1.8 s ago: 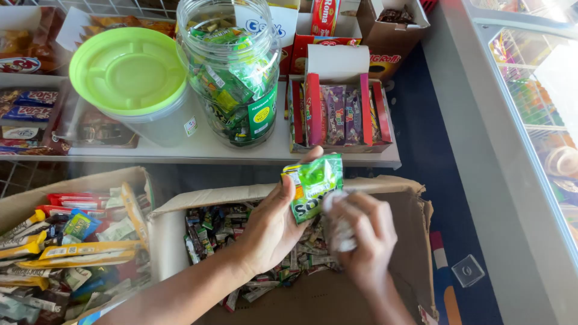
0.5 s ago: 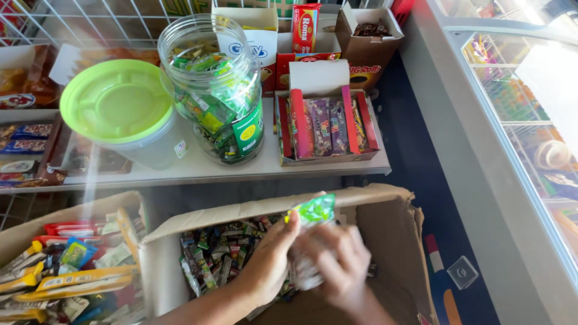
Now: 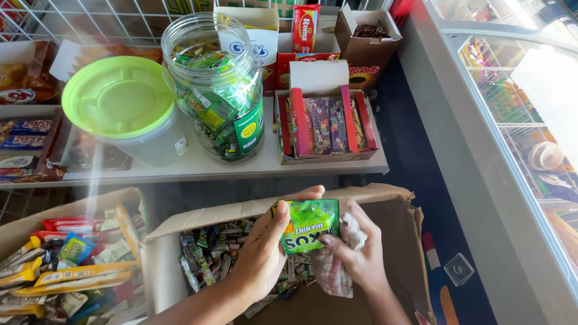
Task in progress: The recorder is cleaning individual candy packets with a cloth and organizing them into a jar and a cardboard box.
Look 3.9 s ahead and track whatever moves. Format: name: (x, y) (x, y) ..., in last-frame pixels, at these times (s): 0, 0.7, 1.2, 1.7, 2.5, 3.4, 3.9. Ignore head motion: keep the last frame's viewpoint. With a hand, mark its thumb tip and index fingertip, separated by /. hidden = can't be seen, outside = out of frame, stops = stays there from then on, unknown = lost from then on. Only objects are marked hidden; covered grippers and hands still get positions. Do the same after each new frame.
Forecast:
white and red checked cloth: (336, 260) (325, 248) (301, 215) (293, 221) (294, 221) (302, 208) (318, 273)
green Hexos candy packet: (309, 226) (310, 203) (259, 172) (183, 12) (210, 76) (188, 64) (188, 64)
left hand: (280, 203)/(316, 198) (297, 220)/(326, 210) (249, 178)/(265, 157) (184, 4)/outside (225, 68)/(207, 54) (287, 219)/(285, 210) (262, 249)/(263, 234)
right hand: (323, 240)/(327, 219) (312, 229)/(325, 217) (301, 236)/(302, 180) (299, 238)/(291, 188) (299, 239)/(289, 185) (303, 229)/(306, 193) (290, 257)/(291, 226)

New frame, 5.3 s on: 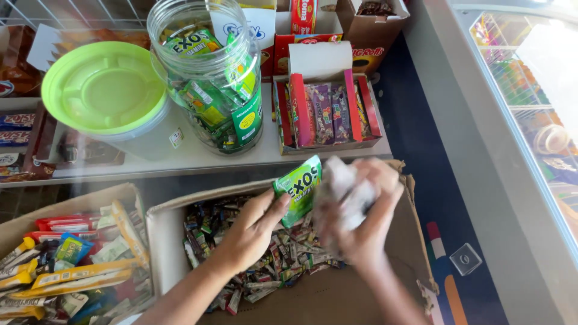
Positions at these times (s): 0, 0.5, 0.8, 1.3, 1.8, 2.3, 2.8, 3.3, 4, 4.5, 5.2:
white and red checked cloth: (341, 200) (297, 233) (302, 234) (284, 246) (320, 259) (299, 237) (290, 245) (310, 235) (339, 239) (295, 254) (307, 218)
green Hexos candy packet: (299, 189) (301, 185) (301, 185) (293, 191) (295, 225) (296, 189) (286, 192) (294, 192) (291, 209) (287, 197) (268, 188)
left hand: (291, 205)/(303, 207) (278, 215)/(294, 178) (285, 210)/(304, 200) (264, 196)/(290, 193) (266, 200)/(290, 195) (264, 198)/(289, 190) (262, 198)/(289, 176) (265, 202)/(291, 177) (256, 203)/(291, 185) (270, 211)/(289, 187) (273, 202)/(281, 174)
right hand: (333, 198)/(369, 175) (289, 233)/(294, 206) (303, 223)/(305, 197) (291, 241)/(282, 214) (309, 244)/(304, 209) (293, 226)/(299, 196) (292, 238)/(289, 210) (310, 225)/(313, 201) (339, 191)/(327, 179) (286, 260)/(284, 226) (309, 228)/(309, 185)

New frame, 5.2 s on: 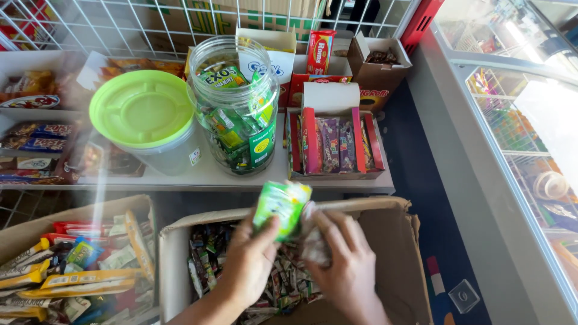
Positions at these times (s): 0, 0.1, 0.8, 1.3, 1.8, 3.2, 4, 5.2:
white and red checked cloth: (314, 239) (277, 280) (267, 301) (261, 315) (252, 312) (255, 317) (381, 260) (346, 278)
green Hexos candy packet: (281, 209) (253, 194) (233, 63) (233, 81) (224, 81) (229, 93) (217, 80) (217, 80)
left hand: (285, 221)/(293, 197) (244, 204)/(247, 184) (240, 43)/(235, 23) (227, 60)/(235, 55) (221, 70)/(236, 66) (219, 90)/(221, 76) (268, 241)/(277, 236) (266, 252)/(269, 249)
right hand: (316, 249)/(319, 208) (288, 290)/(272, 263) outside/(253, 321) (267, 320)/(253, 314) (260, 316)/(251, 311) outside/(247, 314) (332, 251)/(328, 241) (299, 287)/(277, 271)

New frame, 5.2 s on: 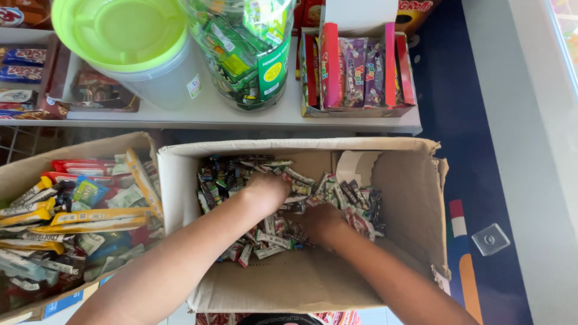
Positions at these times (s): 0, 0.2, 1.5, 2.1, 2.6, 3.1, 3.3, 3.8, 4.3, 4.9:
white and red checked cloth: (358, 223) (377, 213) (326, 248) (354, 230) (372, 178) (350, 144) (313, 156) (326, 162) (343, 185) (307, 209)
green Hexos candy packet: hidden hidden hidden hidden (321, 166) (322, 149) (326, 118) (315, 121) (312, 141) (300, 146)
left hand: (274, 196)/(278, 193) (275, 200)/(279, 198) (278, 194)/(285, 190) (278, 201)/(280, 187) (319, 182)/(319, 161) (319, 164)/(324, 145) (303, 159)/(312, 123) (298, 154)/(308, 124) (301, 144)/(302, 142) (279, 132)/(308, 114)
right hand: (309, 231)/(286, 215) (328, 211)/(333, 206) (307, 238)/(300, 224) (331, 217)/(325, 186) (358, 164)/(353, 133) (351, 147)/(364, 110) (319, 172)/(315, 135) (319, 181)/(320, 138) (345, 161)/(348, 137) (310, 196)/(306, 176)

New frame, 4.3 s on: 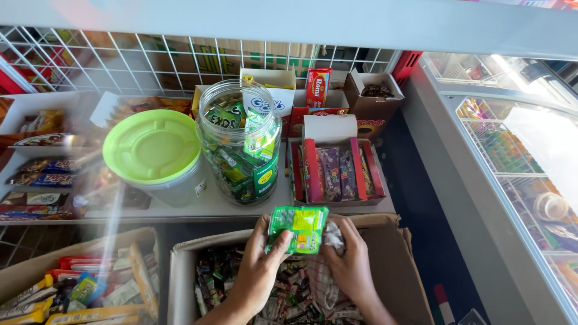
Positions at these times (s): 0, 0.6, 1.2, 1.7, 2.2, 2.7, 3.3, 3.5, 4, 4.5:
white and red checked cloth: (327, 266) (295, 289) (327, 247) (319, 254) (294, 277) (325, 280) (343, 237) (308, 270) (330, 246) (314, 270)
green Hexos candy packet: (297, 229) (287, 234) (297, 253) (298, 253) (287, 231) (294, 234) (303, 240) (308, 231) (297, 226) (315, 232)
left hand: (288, 232)/(289, 230) (270, 224)/(293, 208) (283, 238)/(312, 228) (278, 235)/(318, 229) (267, 221)/(296, 207) (288, 243)/(298, 205) (296, 243)/(302, 236) (281, 241)/(290, 229) (275, 235)/(286, 220) (290, 251)/(301, 233)
right hand: (327, 244)/(327, 224) (298, 277)/(293, 259) (311, 257)/(314, 229) (321, 248)/(320, 225) (297, 277)/(293, 249) (314, 243)/(311, 236) (334, 240)/(338, 214) (313, 280)/(300, 246) (325, 251)/(323, 225) (318, 264)/(328, 239)

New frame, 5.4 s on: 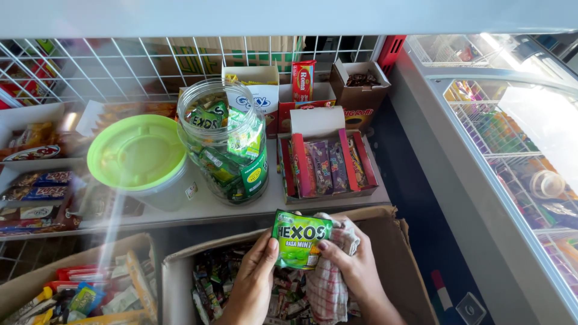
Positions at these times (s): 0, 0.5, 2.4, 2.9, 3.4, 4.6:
white and red checked cloth: (329, 275) (307, 273) hidden hidden (310, 303) (372, 276)
green Hexos candy packet: (301, 240) (296, 231) (142, 177) (197, 83) (223, 128) (218, 128)
left hand: (275, 240)/(290, 220) (278, 244)/(292, 225) (124, 197)/(116, 168) (186, 80)/(165, 52) (209, 129)/(201, 109) (267, 281)/(271, 271)
right hand: (326, 242)/(323, 219) (300, 274)/(291, 246) unknown

